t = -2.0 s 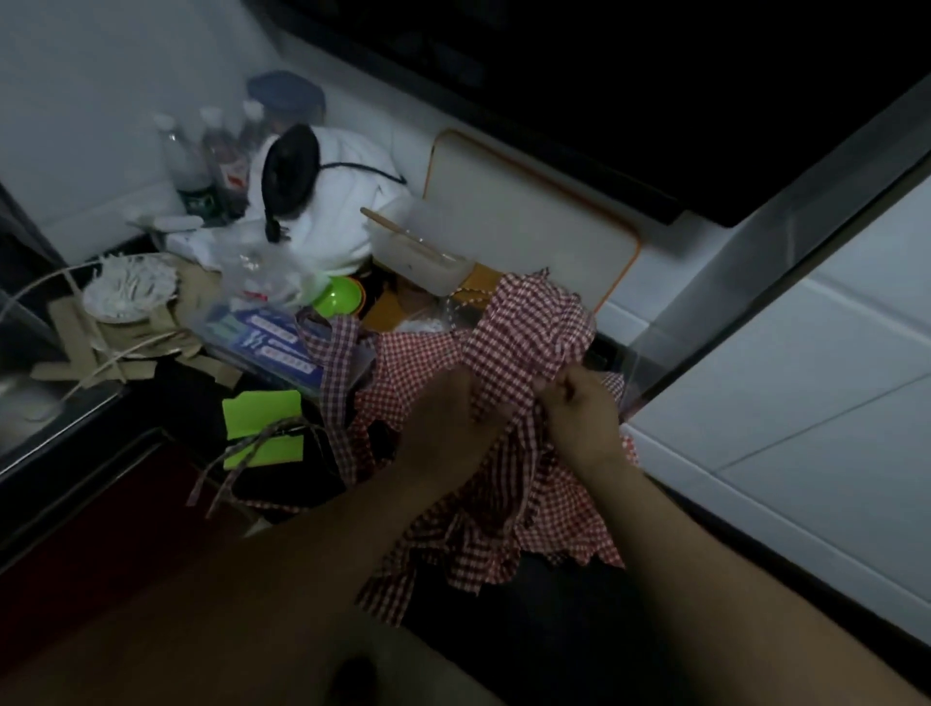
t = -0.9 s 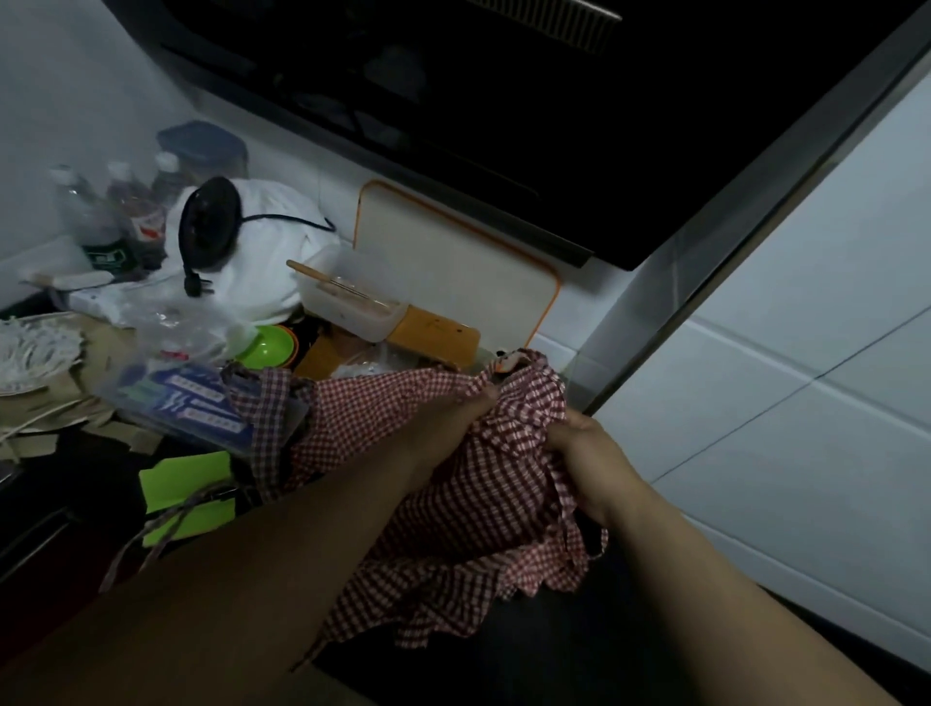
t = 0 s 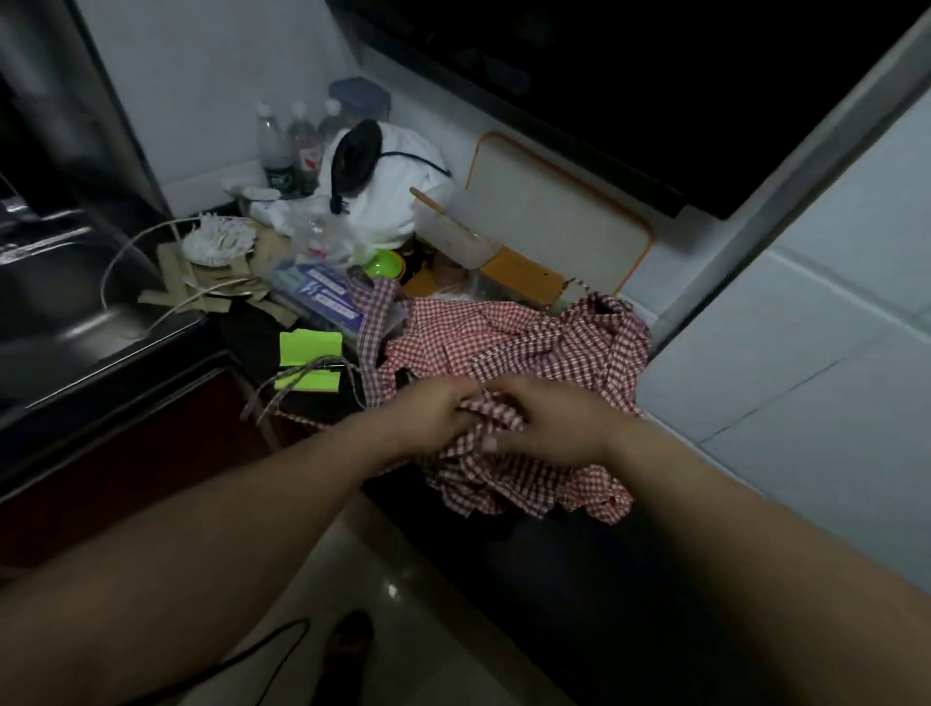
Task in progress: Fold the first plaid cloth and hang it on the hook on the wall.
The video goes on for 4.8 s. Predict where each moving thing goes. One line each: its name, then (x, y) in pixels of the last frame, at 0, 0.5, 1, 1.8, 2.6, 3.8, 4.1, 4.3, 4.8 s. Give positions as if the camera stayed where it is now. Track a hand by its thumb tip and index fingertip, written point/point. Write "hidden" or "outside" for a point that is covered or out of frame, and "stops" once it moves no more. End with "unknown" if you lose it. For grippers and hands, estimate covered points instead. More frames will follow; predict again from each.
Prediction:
dark red plaid apron: (524, 400) (640, 461) (680, 512) (775, 476) hidden outside outside outside outside
left hand: (476, 417)/(475, 414) (619, 429)/(627, 403) (793, 448)/(766, 429) (726, 390)/(729, 396) unknown
right hand: (484, 433)/(490, 403) (738, 358)/(723, 397) (820, 400)/(801, 424) outside unknown

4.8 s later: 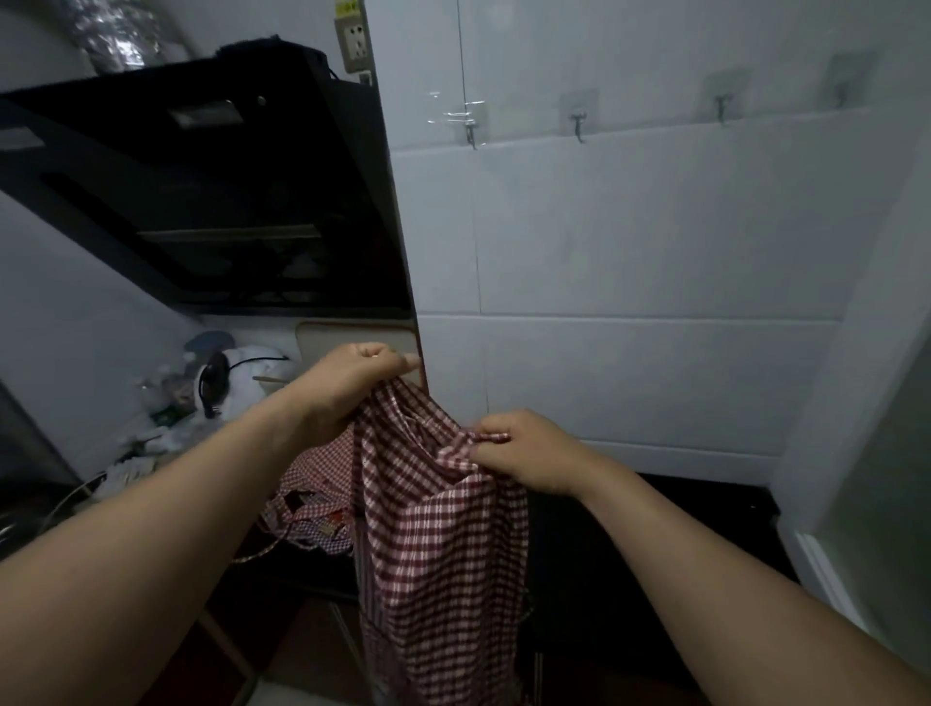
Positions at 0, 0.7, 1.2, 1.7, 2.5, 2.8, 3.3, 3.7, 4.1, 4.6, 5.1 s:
dark red plaid apron: (441, 553) (493, 512) (476, 519) (492, 505) (472, 506) (488, 543) (532, 572) (528, 545) (519, 547) (506, 551) (523, 577)
left hand: (422, 364)/(387, 375) (424, 412)/(398, 410) (477, 438)/(475, 413) (510, 391)/(502, 403) (493, 397)/(480, 411) (503, 424)/(491, 435) (435, 506)/(419, 509) (438, 456)/(435, 457) (427, 412)/(425, 402) (418, 404)/(423, 414) (415, 458)/(422, 467)
right hand: (468, 452)/(466, 459) (537, 383)/(549, 390) (532, 426)/(543, 429) (558, 439)/(553, 426) (531, 396)/(540, 389) (528, 425)/(536, 418) (638, 468)/(648, 467) (656, 454)/(659, 459) (664, 448)/(671, 455) (668, 454)/(676, 464) (647, 450)/(652, 463)

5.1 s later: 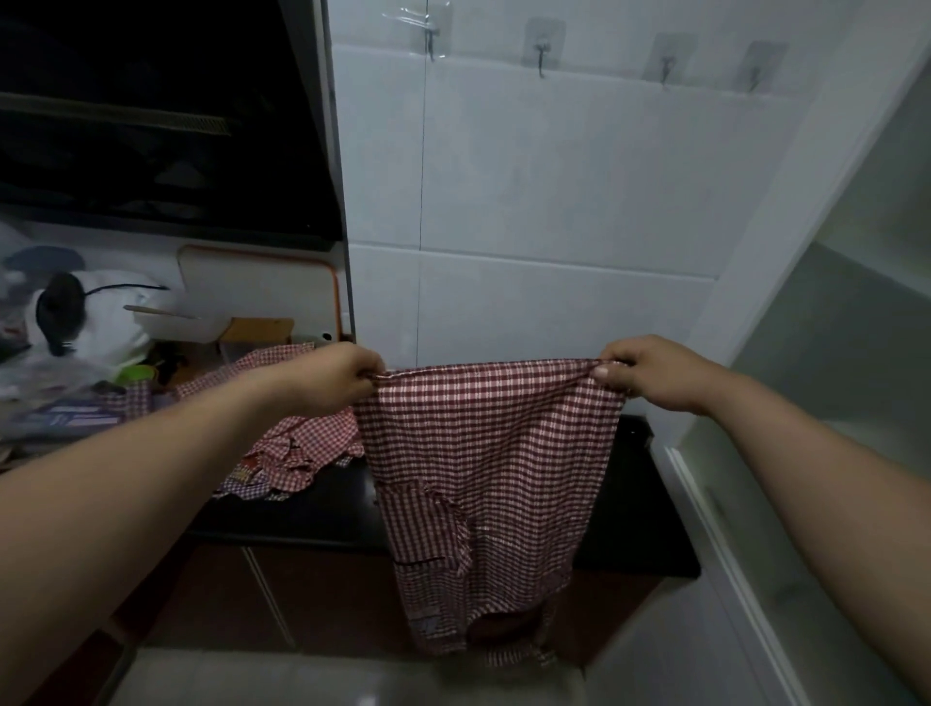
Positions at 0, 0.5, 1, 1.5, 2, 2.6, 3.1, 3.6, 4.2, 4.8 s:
dark red plaid apron: (487, 488) (473, 451) (481, 446) (476, 499) (469, 499) (449, 505) (440, 472) (457, 450) (490, 405) (508, 360)
left hand: (376, 384)/(384, 393) (421, 325)/(410, 345) (426, 333)/(413, 337) (479, 345)/(482, 348) (465, 337)/(459, 344) (466, 345)/(471, 347) (442, 327)/(451, 334) (453, 318)/(454, 302) (446, 423)/(458, 411) (410, 473)/(420, 472)
right hand: (596, 372)/(598, 384) (584, 328)/(592, 348) (566, 327)/(576, 349) (490, 351)/(495, 367) (464, 365)/(477, 367) (452, 387)/(443, 388) (501, 362)/(513, 355) (471, 339)/(484, 346) (491, 256)/(489, 261) (562, 176)/(565, 195)

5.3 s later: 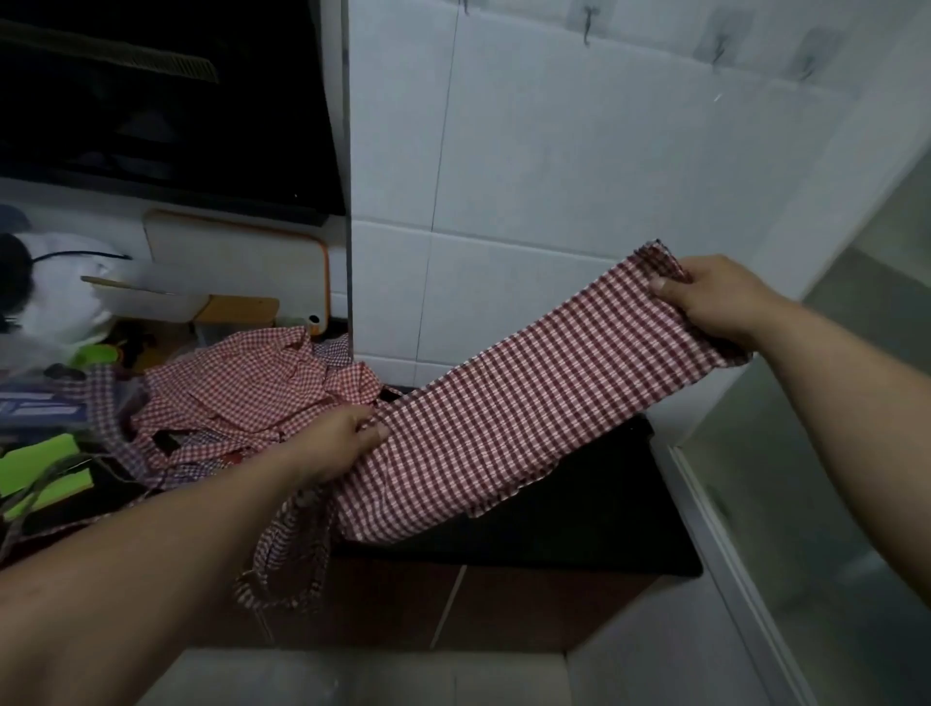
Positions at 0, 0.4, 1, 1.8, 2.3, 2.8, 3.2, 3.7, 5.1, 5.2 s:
dark red plaid apron: (509, 408) (510, 422) (517, 464) (512, 471) (520, 465) (493, 452) (486, 444) (467, 436) (461, 447) (465, 450)
left hand: (390, 426)/(392, 437) (430, 378)/(414, 380) (520, 473)/(512, 451) (494, 482)/(485, 452) (362, 530)/(332, 486) (336, 419)/(322, 421) (318, 431)/(321, 417) (361, 402)/(366, 385) (401, 381)/(400, 388) (387, 347)/(390, 347)
right hand: (650, 279)/(652, 300) (657, 384)/(669, 402) (569, 463)/(569, 451) (549, 471)/(545, 450) (446, 482)/(442, 466) (440, 421)/(445, 432) (417, 437)/(413, 411) (398, 402)/(404, 410) (429, 380)/(422, 378) (445, 394)/(441, 393)

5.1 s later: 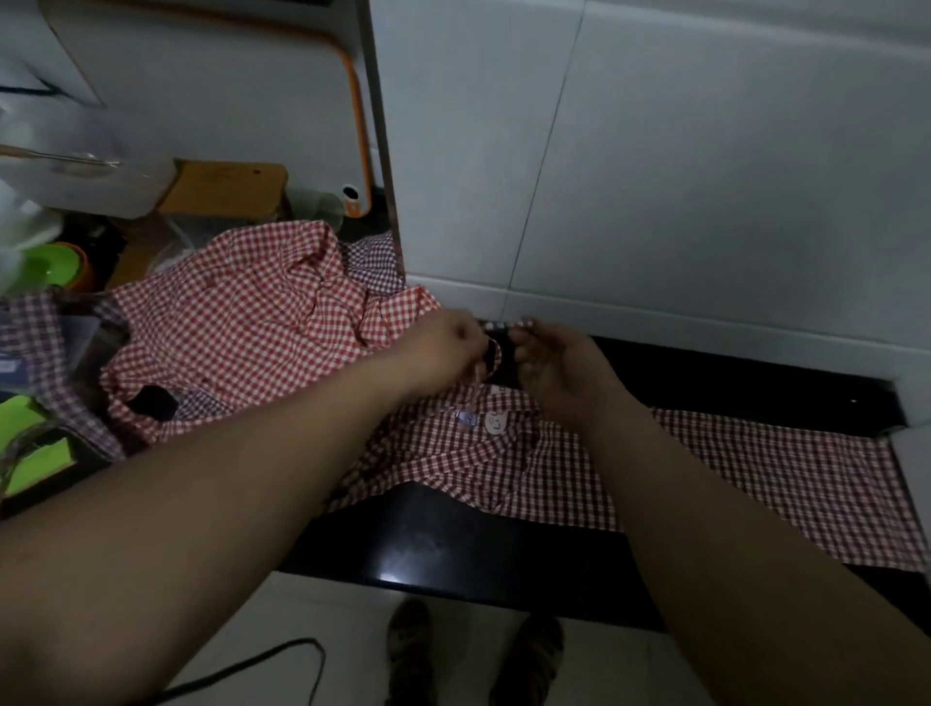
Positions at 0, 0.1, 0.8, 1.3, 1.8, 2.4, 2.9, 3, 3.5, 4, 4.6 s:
dark red plaid apron: (582, 469) (587, 469) (590, 473) (606, 473) (614, 473) (594, 471) (564, 471) (564, 473) (649, 487) (661, 484) (675, 485)
left hand: (484, 341)/(482, 355) (461, 281)/(466, 278) (446, 415)/(459, 387) (527, 423)/(512, 392) (525, 453)/(541, 418) (356, 511)/(362, 469) (316, 470)/(267, 450) (315, 461)/(279, 454) (416, 407)/(393, 435) (443, 477)/(448, 435) (466, 433)/(459, 427)
right hand: (532, 331)/(519, 330) (554, 350)/(548, 345) (556, 383)/(559, 391) (553, 364)/(556, 368) (522, 325)/(512, 308) (462, 471)/(459, 451) (426, 456)/(431, 444) (427, 457)/(434, 443) (362, 483)/(379, 414) (519, 440)/(519, 397) (520, 446)/(512, 429)

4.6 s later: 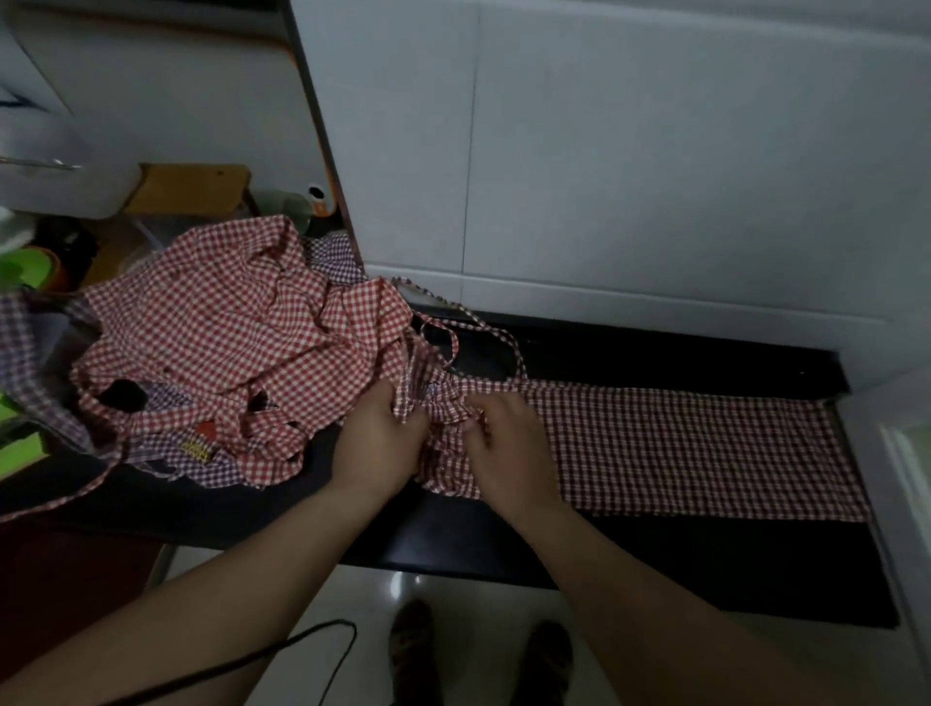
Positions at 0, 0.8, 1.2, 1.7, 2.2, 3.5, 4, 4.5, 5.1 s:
dark red plaid apron: (618, 448) (682, 450) (678, 447) (650, 448) (680, 454) (670, 463) (687, 474) (682, 485) (675, 485)
left hand: (421, 409)/(414, 403) (527, 463)/(516, 414) (535, 471)/(512, 422) (489, 420)/(480, 408) (602, 442)/(594, 430) (549, 441)/(520, 432) (607, 462)/(592, 419) (610, 493)/(590, 438) (630, 472)/(615, 420)
right hand: (473, 420)/(468, 406) (570, 425)/(566, 428) (575, 428)/(589, 407) (536, 442)/(530, 412) (598, 423)/(574, 438) (577, 440)/(583, 406) (618, 436)/(595, 445) (623, 453)/(618, 455) (637, 458)/(646, 437)

